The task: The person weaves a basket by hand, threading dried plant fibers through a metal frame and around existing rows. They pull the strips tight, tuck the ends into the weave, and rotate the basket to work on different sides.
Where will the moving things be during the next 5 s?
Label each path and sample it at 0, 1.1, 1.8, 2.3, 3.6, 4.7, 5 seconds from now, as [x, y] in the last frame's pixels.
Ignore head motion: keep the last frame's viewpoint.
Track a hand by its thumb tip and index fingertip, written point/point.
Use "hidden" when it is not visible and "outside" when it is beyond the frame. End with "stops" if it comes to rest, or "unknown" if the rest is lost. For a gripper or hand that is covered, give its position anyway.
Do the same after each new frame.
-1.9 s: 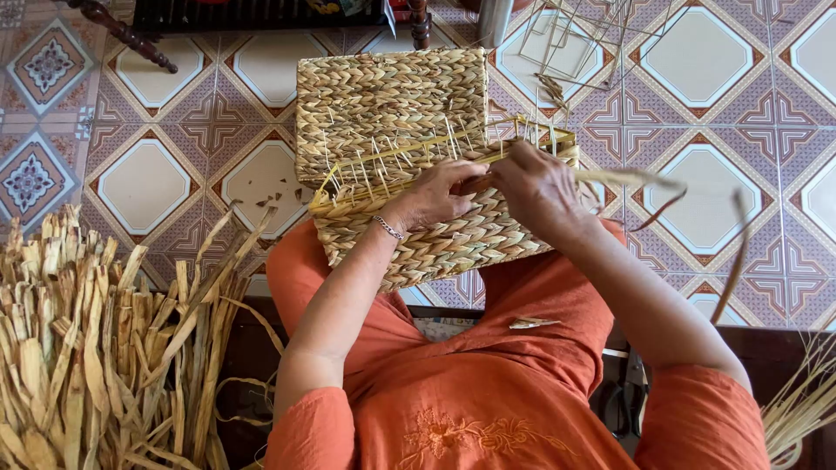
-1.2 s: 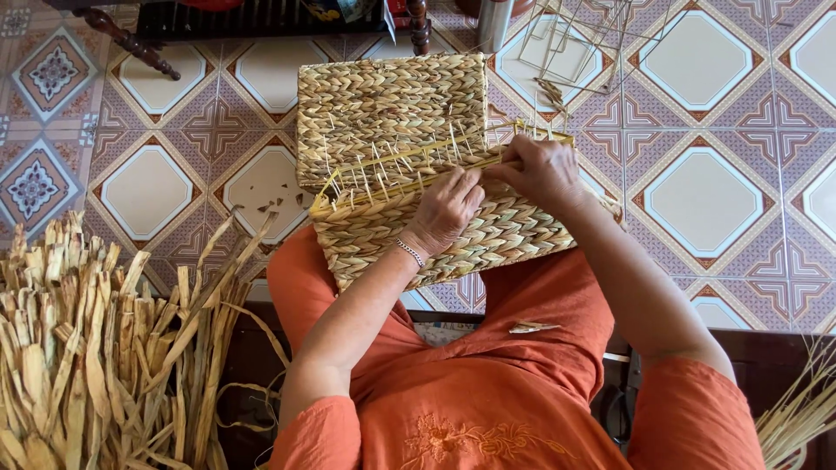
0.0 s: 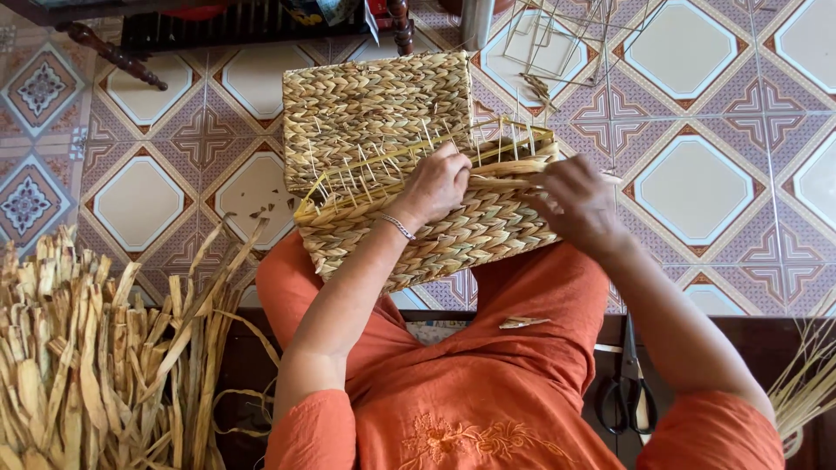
left hand: [465, 169]/[464, 175] [457, 166]/[467, 151] [497, 188]/[485, 169] [473, 176]/[471, 185] [493, 194]/[503, 168] [492, 146]/[480, 108] [495, 149]/[502, 144]
right hand: [525, 199]/[530, 182] [507, 161]/[520, 157] [506, 149]/[507, 147] [491, 171]/[518, 161] [512, 158]/[526, 150] [535, 156]/[549, 155] [535, 181]/[545, 178]

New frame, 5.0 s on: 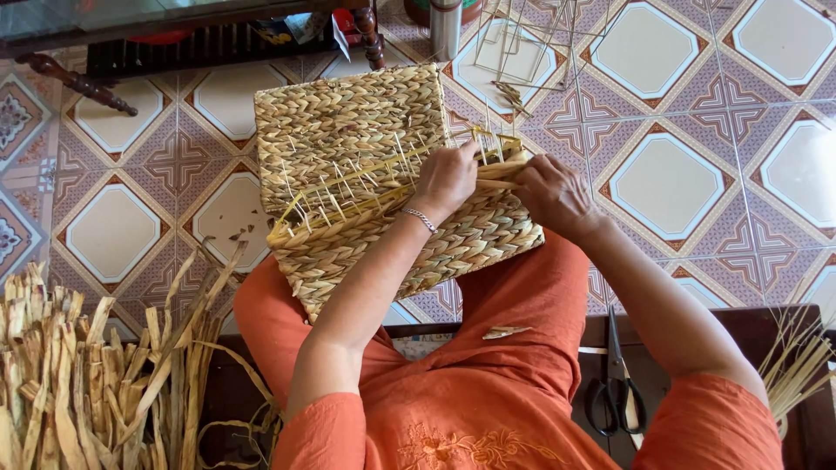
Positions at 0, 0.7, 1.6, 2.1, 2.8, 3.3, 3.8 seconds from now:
left hand: [472, 158]/[479, 152] [498, 174]/[488, 149] [481, 154]/[481, 146] [490, 161]/[503, 157] [505, 172]/[499, 156] [498, 158]/[490, 158] [491, 165]/[486, 153]
right hand: [513, 187]/[523, 183] [514, 153]/[515, 140] [536, 163]/[550, 160] [530, 184]/[535, 174] [513, 159]/[526, 142] [519, 165]/[534, 164] [547, 172]/[536, 171]

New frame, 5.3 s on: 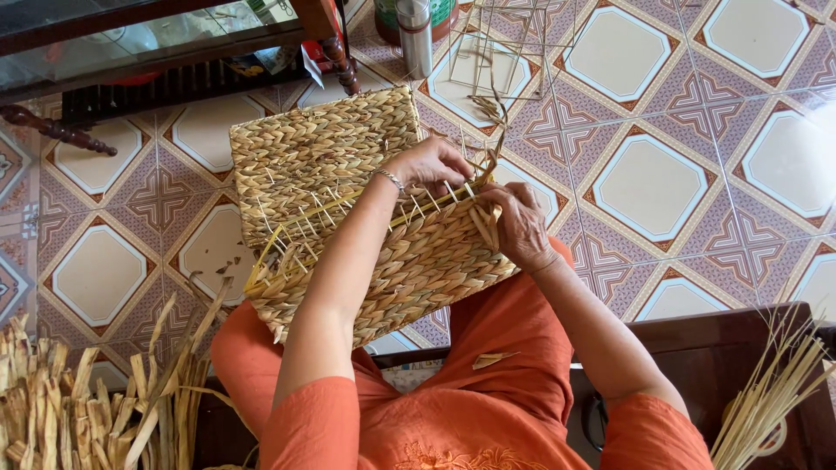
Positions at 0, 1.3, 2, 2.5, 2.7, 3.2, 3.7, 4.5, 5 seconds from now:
left hand: [463, 180]/[470, 175] [481, 179]/[472, 181] [510, 187]/[506, 181] [483, 164]/[482, 151] [474, 190]/[466, 163] [475, 190]/[463, 189] [464, 182]/[466, 172] [481, 181]/[468, 184] [471, 184]/[472, 170]
right hand: [479, 216]/[485, 194] [497, 187]/[489, 182] [507, 164]/[510, 170] [545, 148]/[534, 161] [559, 139]/[551, 140] [611, 120]/[603, 131] [494, 170]/[484, 152] [536, 172]/[551, 173] [509, 157]/[502, 145]

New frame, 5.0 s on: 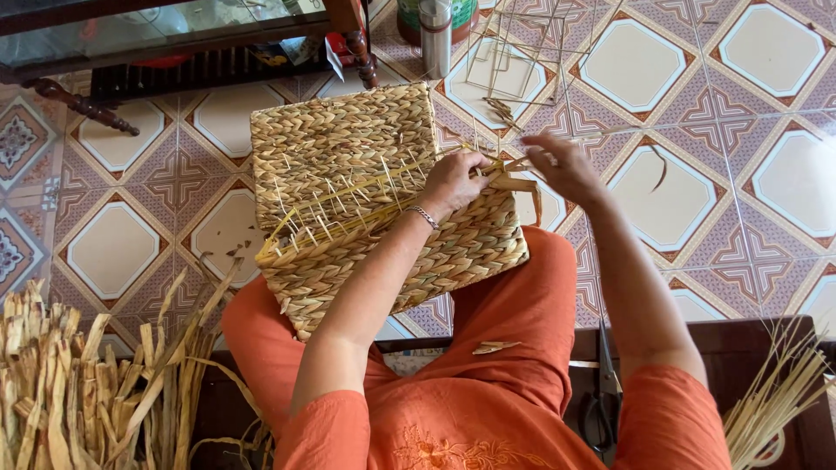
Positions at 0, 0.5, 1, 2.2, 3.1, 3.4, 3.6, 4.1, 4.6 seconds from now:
unfinished woven basket with metal frame: [392, 243] [407, 228] [411, 233] [406, 275] [388, 295] [401, 285] [405, 265] [425, 234] [431, 230]
dried plant fiber strip: hidden hidden hidden hidden hidden hidden hidden [245, 326] [191, 336]
left hand: [488, 180]/[489, 167] [307, 224]/[281, 207] [284, 241]/[258, 233] [274, 257]/[259, 242] [373, 312]/[376, 287] [379, 289]/[380, 273] [342, 305]/[327, 284] [264, 329]/[251, 337] [188, 326]/[195, 329]
right hand: [527, 155]/[521, 144] [512, 159]/[517, 158] [537, 153]/[547, 168] [437, 318]/[439, 299] [469, 293]/[469, 281] [500, 254]/[501, 247] [518, 233]/[515, 230] [519, 218]/[524, 219] [523, 228]/[524, 223]

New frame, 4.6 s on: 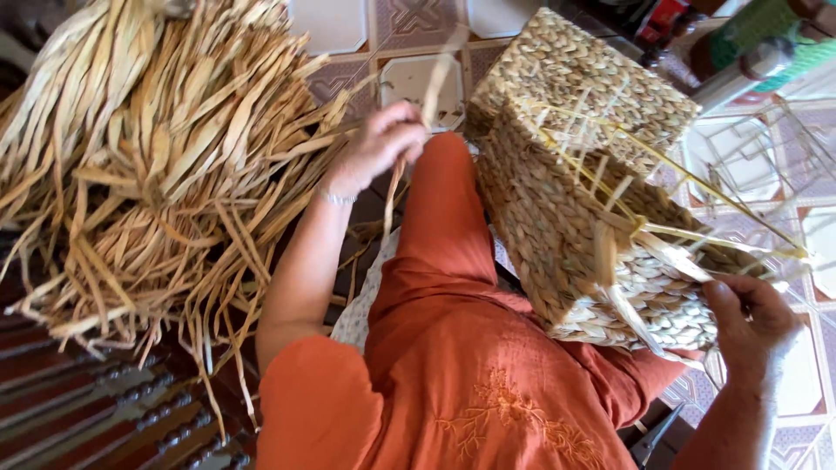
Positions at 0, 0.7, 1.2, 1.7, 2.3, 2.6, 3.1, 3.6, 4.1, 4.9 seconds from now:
unfinished woven basket with metal frame: [620, 228] [654, 250] [645, 248] [640, 239] [641, 238] [640, 241] [646, 242] [633, 246] [646, 236] [654, 233]
dried plant fiber strip: [413, 137] [707, 311] [730, 303] [704, 269] [700, 271] [697, 279] [692, 286] [699, 259] [656, 241] [706, 242]
left hand: [420, 127]/[420, 134] [590, 252]/[586, 250] [616, 240]/[636, 233] [620, 237]/[643, 234] [617, 242]/[650, 241] [617, 233]/[665, 223] [638, 259]/[653, 238] [657, 227]/[626, 226] [591, 175]/[576, 170] [600, 222]/[621, 189]
right hand: [715, 292]/[720, 290] outside/[816, 310] [712, 285]/[719, 282] [665, 257]/[673, 260] [643, 274]/[668, 257] [640, 305]/[647, 306] [684, 278]/[685, 281] [744, 277]/[763, 288] [707, 287]/[718, 304] [646, 214]/[656, 219]

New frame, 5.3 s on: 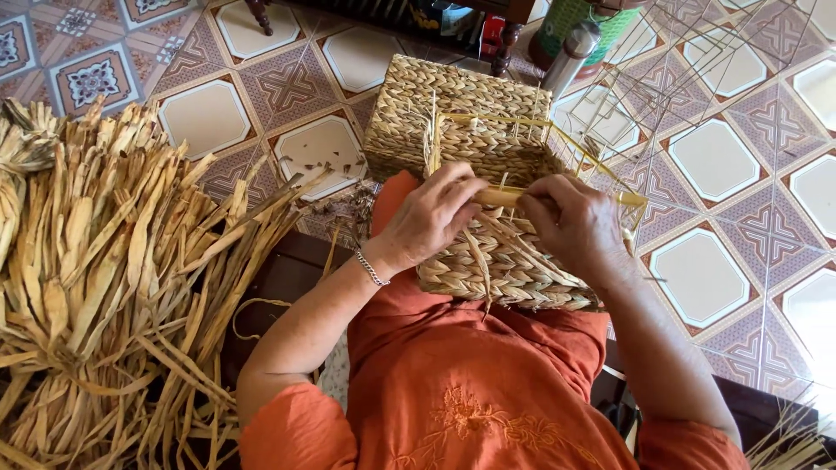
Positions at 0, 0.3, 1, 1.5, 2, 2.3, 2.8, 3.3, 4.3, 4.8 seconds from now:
unfinished woven basket with metal frame: [522, 215] [526, 217] [536, 214] [540, 216] [534, 219] [536, 220] [542, 225] stops
dried plant fiber strip: [542, 201] [539, 208] [559, 232] [561, 234] [578, 245] [503, 202] [508, 189] [500, 222] [511, 202] [543, 218]
left hand: [479, 208]/[483, 185] [466, 204]/[461, 208] [493, 186]/[500, 171] [501, 195]/[514, 158] [491, 227]/[499, 212] [479, 238]/[491, 226] [483, 211]/[480, 199] [492, 226]/[518, 227] [564, 139]/[544, 160] [526, 232]/[516, 236]
right hand: [521, 201]/[533, 196] [506, 209]/[539, 212] [506, 262]/[523, 228] [609, 267]/[615, 261] [570, 224]/[569, 222] [503, 241]/[504, 224] [502, 247]/[512, 220] [493, 250]/[507, 226] [487, 261]/[493, 230] [492, 264]/[494, 245]

